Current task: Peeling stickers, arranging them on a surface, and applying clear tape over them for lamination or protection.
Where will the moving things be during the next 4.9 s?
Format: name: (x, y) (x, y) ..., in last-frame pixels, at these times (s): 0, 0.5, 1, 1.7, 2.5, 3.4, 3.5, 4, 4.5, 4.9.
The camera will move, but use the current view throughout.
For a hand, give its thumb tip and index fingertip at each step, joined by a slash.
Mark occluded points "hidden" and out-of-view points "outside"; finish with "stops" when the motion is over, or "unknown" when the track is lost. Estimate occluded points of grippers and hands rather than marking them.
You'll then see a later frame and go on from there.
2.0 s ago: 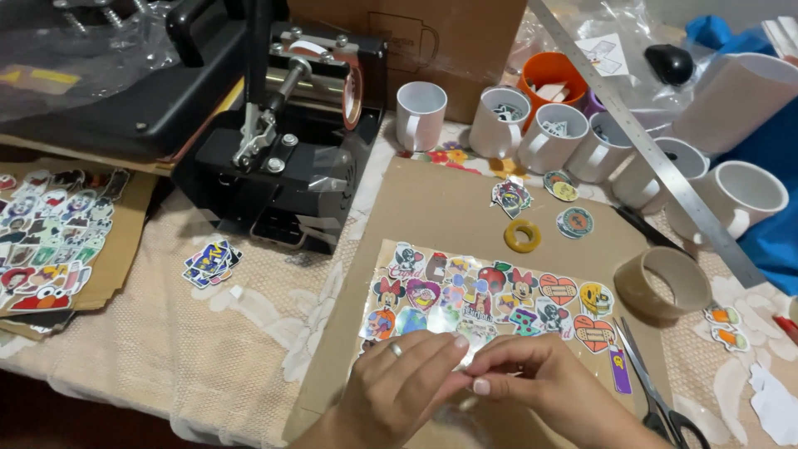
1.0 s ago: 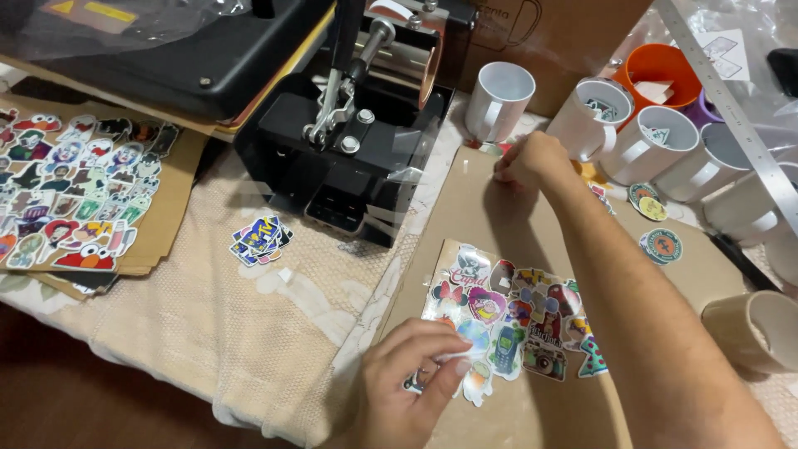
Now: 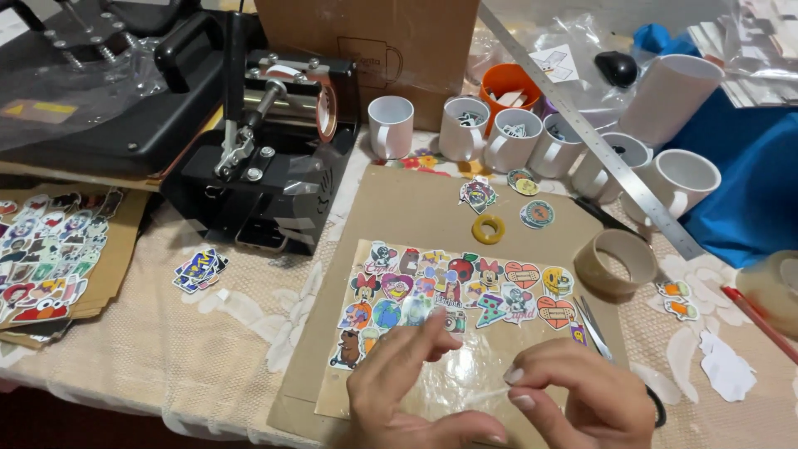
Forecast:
black-handled scissors: (598, 339) (598, 339) (613, 371) (642, 447) (587, 432) (589, 422) (590, 413) (619, 411) (661, 386) (661, 386)
strip of clear tape: (486, 395) (500, 377) (532, 367) (567, 374) (585, 386) (568, 375) (574, 382) (487, 337) hidden hidden
left hand: (494, 431)/(439, 319) (510, 396)/(505, 353) (521, 373)/(523, 367) (561, 380)/(559, 371) (579, 395)/(574, 383) (569, 378)/(557, 315) (575, 380)/(564, 319) (479, 332)/(466, 292) (473, 356)/(460, 322) (479, 351)/(465, 318)
right hand: (513, 387)/(517, 381) (530, 385)/(531, 381) (612, 398)/(616, 357) (632, 438)/(644, 441) outside/(549, 438) outside outside outside/(627, 409) (718, 385)/(743, 362) (724, 394)/(752, 364)

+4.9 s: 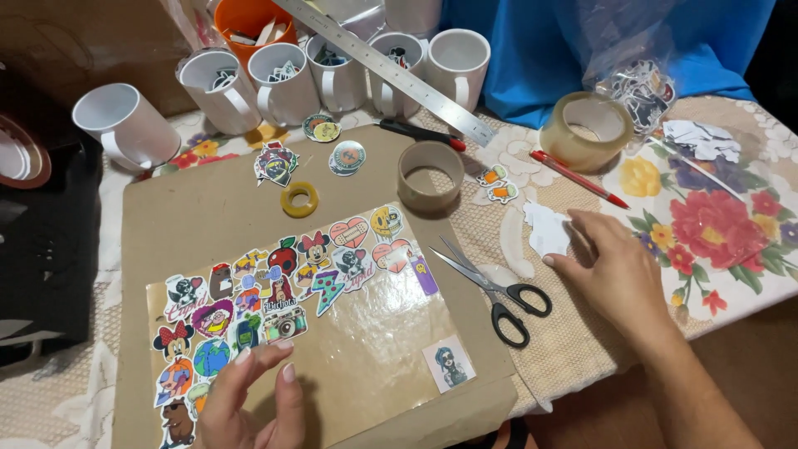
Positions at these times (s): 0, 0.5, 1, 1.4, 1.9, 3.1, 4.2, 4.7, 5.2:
Cupid sticker with white back: (546, 229) (556, 230) (572, 233) (421, 342) (366, 416) (312, 448) outside outside (256, 414)
left hand: (287, 369)/(244, 350) (294, 363)/(254, 350) (298, 367)/(252, 350) outside outside outside/(201, 418) outside/(210, 374) outside/(190, 389) outside
right hand: (551, 259)/(565, 219) (563, 260)/(571, 228) (568, 245)/(575, 219) (453, 325)/(421, 286) (404, 372)/(381, 326) (356, 433)/(359, 423) (324, 429)/(329, 406) (292, 441)/(291, 437) (284, 394)/(289, 389)

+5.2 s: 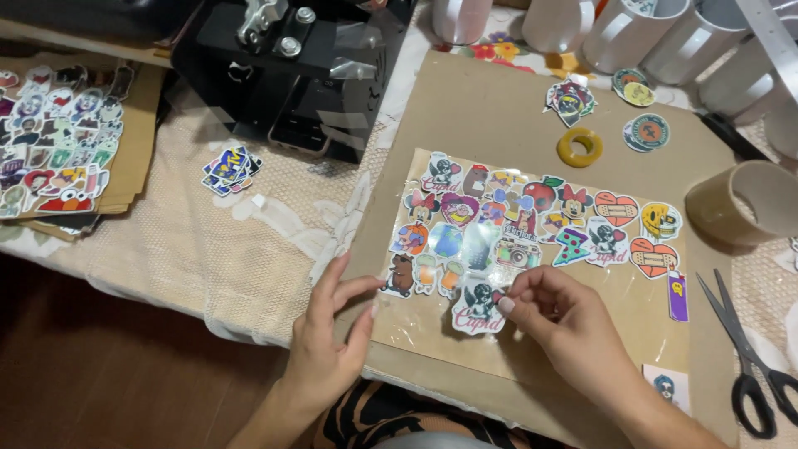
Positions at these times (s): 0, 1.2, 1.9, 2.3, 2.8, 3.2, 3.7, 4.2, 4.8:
black-handled scissors: (746, 355) (746, 355) (746, 355) (746, 355) (746, 355) (746, 355) (746, 355) (756, 354) (685, 425)
Cupid sticker with white back: (479, 307) (405, 324) (403, 322) (414, 324) stops
strip of clear tape: hidden hidden hidden (420, 328) (538, 343) (565, 362) (593, 368) (615, 343) (677, 363)
left hand: (374, 314)/(344, 257) (394, 382)/(381, 339) (398, 368)/(379, 319) (409, 343)/(425, 312) (518, 355)/(540, 338) (530, 357)/(515, 270) (594, 375)/(593, 350) (612, 349)/(618, 337) (667, 363)/(671, 358)
right hand: (500, 305)/(507, 304) (430, 322)/(435, 322) (435, 356)/(420, 326) (449, 321)/(431, 305) (554, 341)/(557, 317) (600, 370)/(597, 376) (610, 379)/(604, 381) (770, 382)/(781, 345) (665, 446)/(665, 431)

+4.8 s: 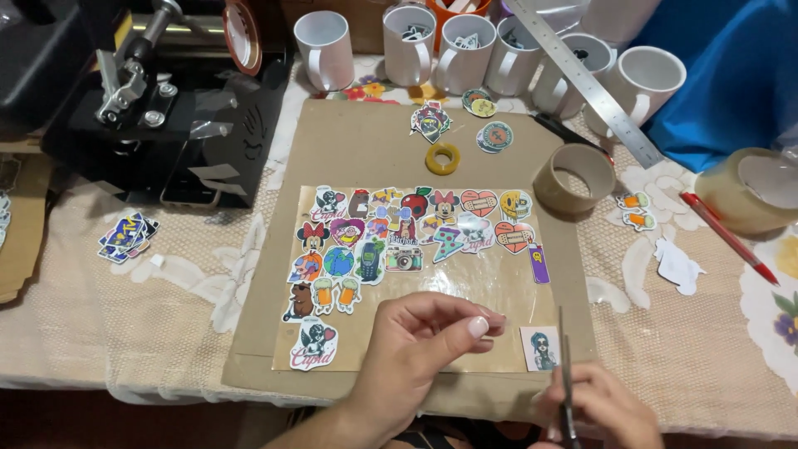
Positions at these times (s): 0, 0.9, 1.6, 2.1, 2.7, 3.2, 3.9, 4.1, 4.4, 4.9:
black-handled scissors: (566, 384) (524, 389) (513, 382) (499, 394) (623, 317) (621, 310) stops
purple cat sticker with white back: (678, 267) (678, 267) (678, 267) (678, 267) (678, 267) (678, 269) (632, 287) (558, 343) (523, 354) (509, 342)
strip of clear tape: (494, 324) (501, 327) (489, 322) (472, 329) (387, 308) (383, 311) hidden hidden hidden hidden
left hand: (484, 325)/(492, 321) (494, 327)/(502, 325) (482, 323)/(482, 268) (469, 327)/(446, 266) (379, 299)/(369, 262) (374, 304)/(365, 262) (434, 359)/(410, 299) (516, 403)/(513, 394) (494, 406)/(501, 394) (483, 376)/(494, 361)
right hand: (550, 406)/(548, 392) (485, 435)/(506, 411) outside outside (639, 359)/(650, 334) (671, 291)/(695, 278) (658, 290)/(667, 264) (573, 338)/(578, 299) (538, 346)/(543, 310) (541, 343)/(535, 305)

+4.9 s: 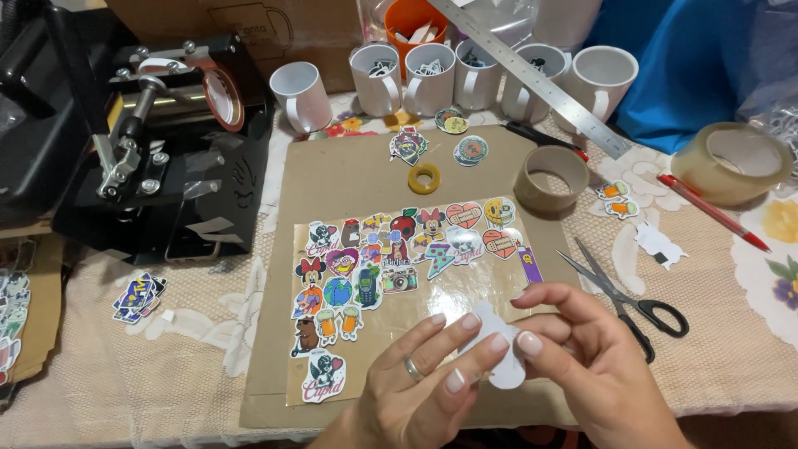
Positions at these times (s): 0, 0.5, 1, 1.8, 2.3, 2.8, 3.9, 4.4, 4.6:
purple cat sticker with white back: (494, 347) (490, 341) (472, 347) (395, 382) (519, 377) (430, 302) (371, 329) (374, 328) (378, 319)
left hand: (470, 384)/(474, 367) (474, 384)/(398, 342) (449, 353)/(392, 289) (339, 427)/(274, 396) (336, 416)/(309, 405) (379, 365)/(347, 342) (382, 357)/(348, 327) (383, 349)/(361, 296) (394, 345)/(383, 307)
right hand: (527, 343)/(518, 306) (507, 355)/(517, 296) (522, 341)/(503, 310) (414, 377)/(414, 364) (541, 368)/(536, 351) (444, 296)/(441, 280) (390, 318)/(384, 303) (461, 291)/(464, 280) (603, 297)/(603, 277)

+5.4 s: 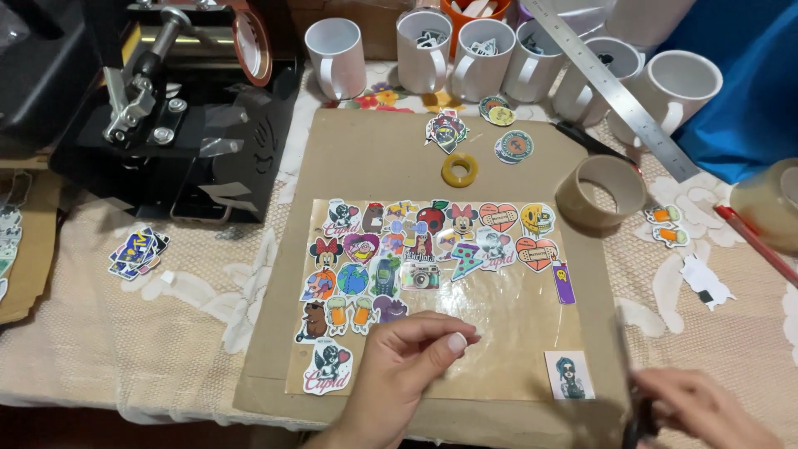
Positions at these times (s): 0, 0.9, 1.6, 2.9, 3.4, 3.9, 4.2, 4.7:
black-handled scissors: (630, 387) (532, 405) (533, 403) (530, 426) (641, 436) (649, 420) outside (660, 342)
strip of clear tape: (471, 337) (508, 354) (505, 353) (502, 357) (519, 340) (576, 339) (578, 356) (409, 334)
left hand: (465, 340)/(477, 332) (499, 360)/(511, 349) (495, 355)/(508, 349) (500, 358)/(495, 299) (522, 336)/(503, 273) (571, 336)/(562, 278) (574, 349)/(561, 290) (400, 330)/(380, 287)
right hand: (642, 441)/(630, 382) outside/(535, 423) (546, 410)/(538, 419) outside outside/(610, 424) outside/(620, 422) outside (696, 320)/(686, 296)

